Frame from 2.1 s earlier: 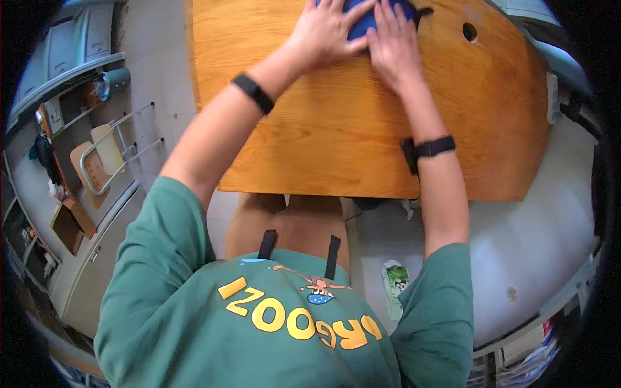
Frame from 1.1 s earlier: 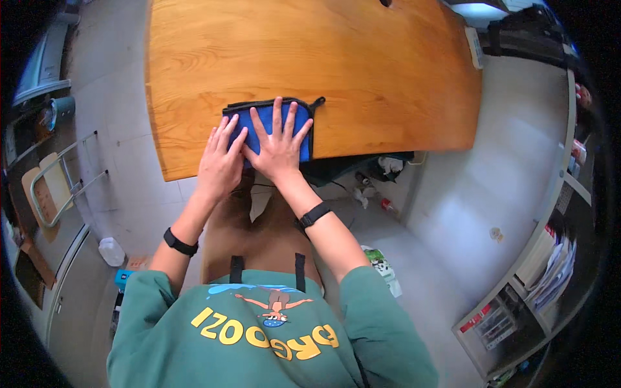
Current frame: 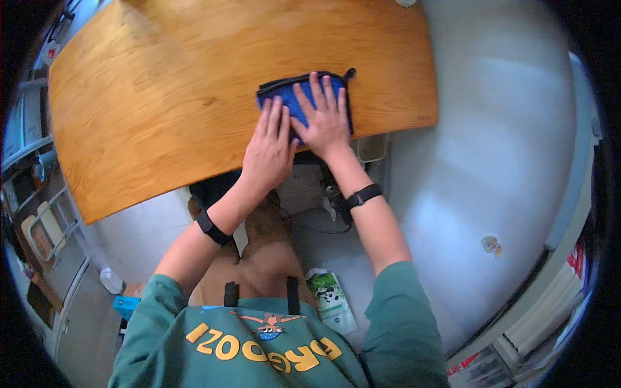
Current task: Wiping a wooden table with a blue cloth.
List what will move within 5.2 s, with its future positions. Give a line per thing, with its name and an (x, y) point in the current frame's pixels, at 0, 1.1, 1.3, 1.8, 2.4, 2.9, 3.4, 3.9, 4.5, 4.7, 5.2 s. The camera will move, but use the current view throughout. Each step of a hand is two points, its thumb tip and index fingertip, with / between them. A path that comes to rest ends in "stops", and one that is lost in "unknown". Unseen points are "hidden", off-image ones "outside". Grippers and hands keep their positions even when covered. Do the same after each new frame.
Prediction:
blue cloth with black trim: (305, 107) (359, 201) (349, 208) (424, 115) (301, 100) (384, 39) (432, 45) outside outside outside outside
left hand: (290, 140)/(279, 109) (195, 214)/(199, 198) (206, 236)/(219, 221) (139, 156)/(133, 139) (133, 154)/(126, 133) (136, 158)/(128, 137) (138, 164)/(128, 140) (143, 164)/(134, 141) (151, 157)/(140, 134) stops
right hand: (290, 117)/(298, 83) (378, 213)/(374, 190) (378, 229)/(373, 204) (421, 125)/(433, 113) (289, 126)/(271, 99) (357, 44)/(361, 20) (427, 58)/(434, 49) outside outside outside outside

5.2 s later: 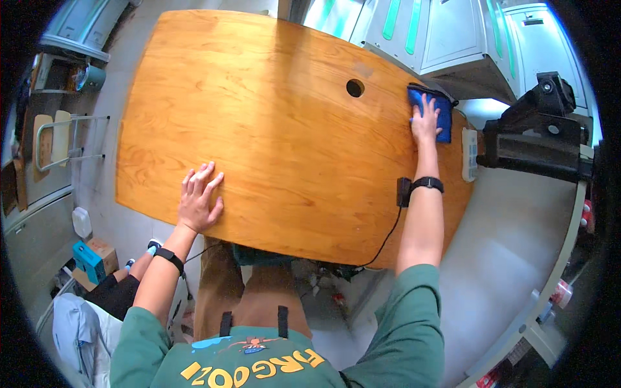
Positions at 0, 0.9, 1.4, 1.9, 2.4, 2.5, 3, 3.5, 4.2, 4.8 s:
blue cloth with black trim: (430, 113) (378, 150) (329, 126) (348, 66) (294, 197) (300, 232) (328, 207) (308, 219) (310, 214) (357, 227)
left hand: (218, 198)/(220, 173) (213, 196)/(215, 171) (216, 199)/(216, 173) (220, 196)/(222, 172) (217, 195)/(219, 171) (217, 194)/(220, 170) (215, 193)/(218, 170) (209, 187)/(214, 166) (208, 183)/(214, 163) (207, 181)/(210, 160)
right hand: (412, 105)/(422, 92) (345, 142)/(371, 121) (299, 140)/(303, 109) (320, 65)/(327, 42) (295, 228)/(274, 216) (299, 263)/(291, 252) (291, 203)/(322, 180) (280, 239)/(283, 209) (278, 220)/(285, 196) (325, 224)/(341, 203)

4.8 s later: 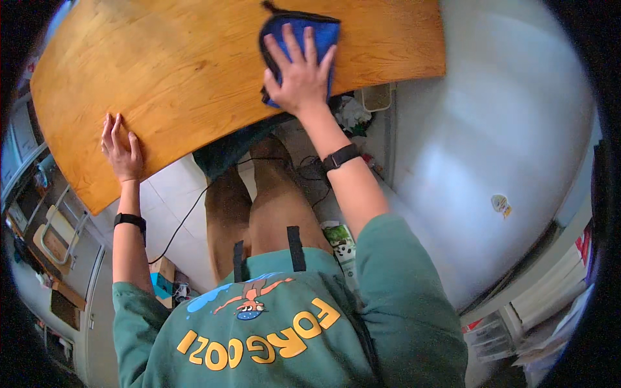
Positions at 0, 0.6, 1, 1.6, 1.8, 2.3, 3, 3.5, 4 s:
blue cloth with black trim: (299, 56) (212, 94) (240, 83) (210, 5) (215, 16) (217, 6) (211, 2) (195, 22) (181, 43)
left hand: (129, 130)/(119, 113) (126, 132)/(115, 115) (133, 135)/(122, 116) (159, 128)/(144, 107) (164, 125)/(146, 108) (159, 117)/(142, 101) (162, 123)/(144, 105) (167, 121)/(146, 102) (165, 116)/(143, 99)
right hand: (259, 76)/(257, 42) (189, 131)/(177, 103) (216, 115)/(202, 83) (194, 36)/(177, 7) (206, 39)/(191, 10) (202, 30)/(190, 2) (198, 28)/(183, 1) unknown

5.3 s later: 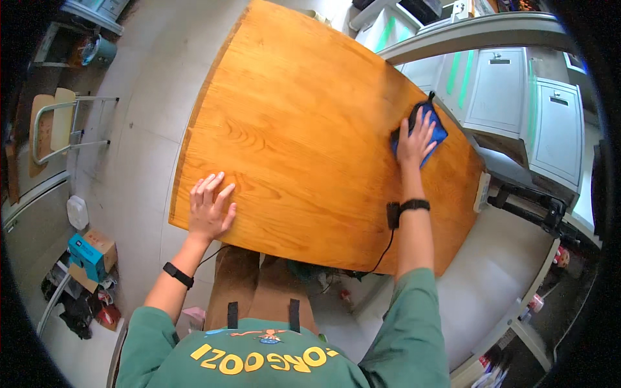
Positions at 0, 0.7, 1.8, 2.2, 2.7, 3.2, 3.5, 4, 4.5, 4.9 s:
blue cloth with black trim: (419, 134) (337, 221) (378, 248) (317, 229) (209, 190) (213, 178) (232, 94) (281, 30) (314, 145) (316, 64)
left hand: (232, 204)/(231, 184) (228, 197)/(229, 180) (225, 184)/(227, 172) (238, 190)/(238, 174) (208, 215)/(207, 193) (239, 209)/(243, 176) (260, 124)/(256, 76) (291, 62)/(313, 28) (296, 163)/(329, 156) (307, 94)/(340, 79)
right hand: (401, 120)/(420, 108) (321, 247)/(315, 224) (357, 248)/(368, 229) unknown

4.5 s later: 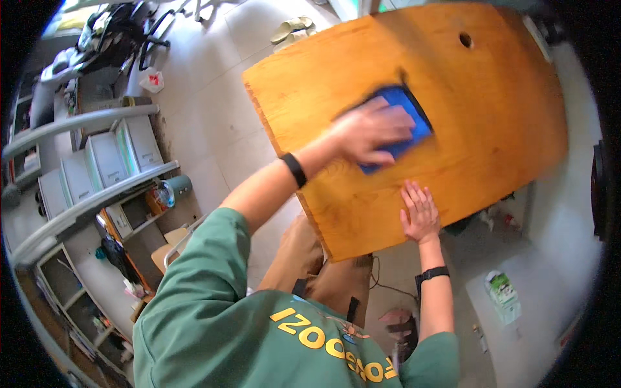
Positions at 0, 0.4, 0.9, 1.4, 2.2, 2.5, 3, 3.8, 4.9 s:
blue cloth with black trim: (386, 126) (323, 70) (366, 205) (379, 112) (263, 70) (327, 191) (339, 100) (424, 170) (426, 184)
left hand: (385, 152)/(403, 124) (343, 95)/(350, 62) (355, 229)/(380, 211) (375, 146)/(400, 120) (271, 97)/(283, 66) (316, 224)/(344, 208) (348, 125)/(364, 94) (412, 199)/(439, 185) (443, 201)/(443, 171)
right hand: (401, 208)/(402, 188) (470, 181)/(486, 170) (498, 182)/(505, 190) (495, 181)/(492, 194) (494, 179)/(494, 198) (495, 180)/(493, 198) (497, 180)/(494, 196) (491, 180)/(487, 189) (515, 166)/(508, 171)

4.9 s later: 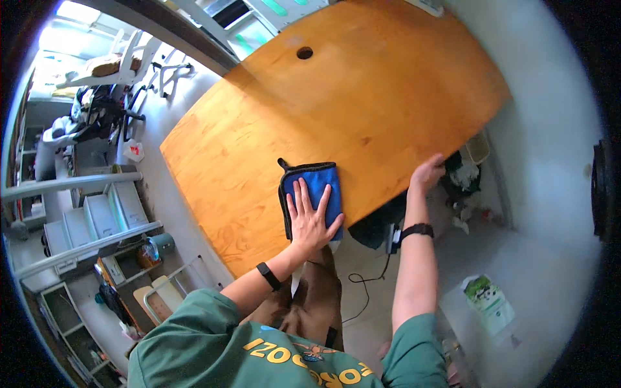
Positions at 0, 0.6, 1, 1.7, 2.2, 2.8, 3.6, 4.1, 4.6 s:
blue cloth with black trim: (311, 201) (266, 75) (368, 139) (279, 59) (414, 132) (308, 34) (434, 124) (429, 123) (502, 105)
left hand: (341, 215)/(327, 184) (295, 70)/(265, 53) (374, 176)/(388, 134) (307, 62)/(285, 40) (417, 163)/(434, 135) (326, 33)/(319, 14) (431, 137)/(436, 111) (361, 129)/(354, 102) (362, 133)/(355, 106)
right hand: (443, 152)/(444, 162) (443, 154)/(444, 164) (447, 163)/(448, 172) (479, 135)/(475, 148) (475, 135)/(471, 152) (467, 134)/(468, 150) (468, 134)/(465, 148) (406, 126)/(426, 104) (489, 93)/(504, 88)

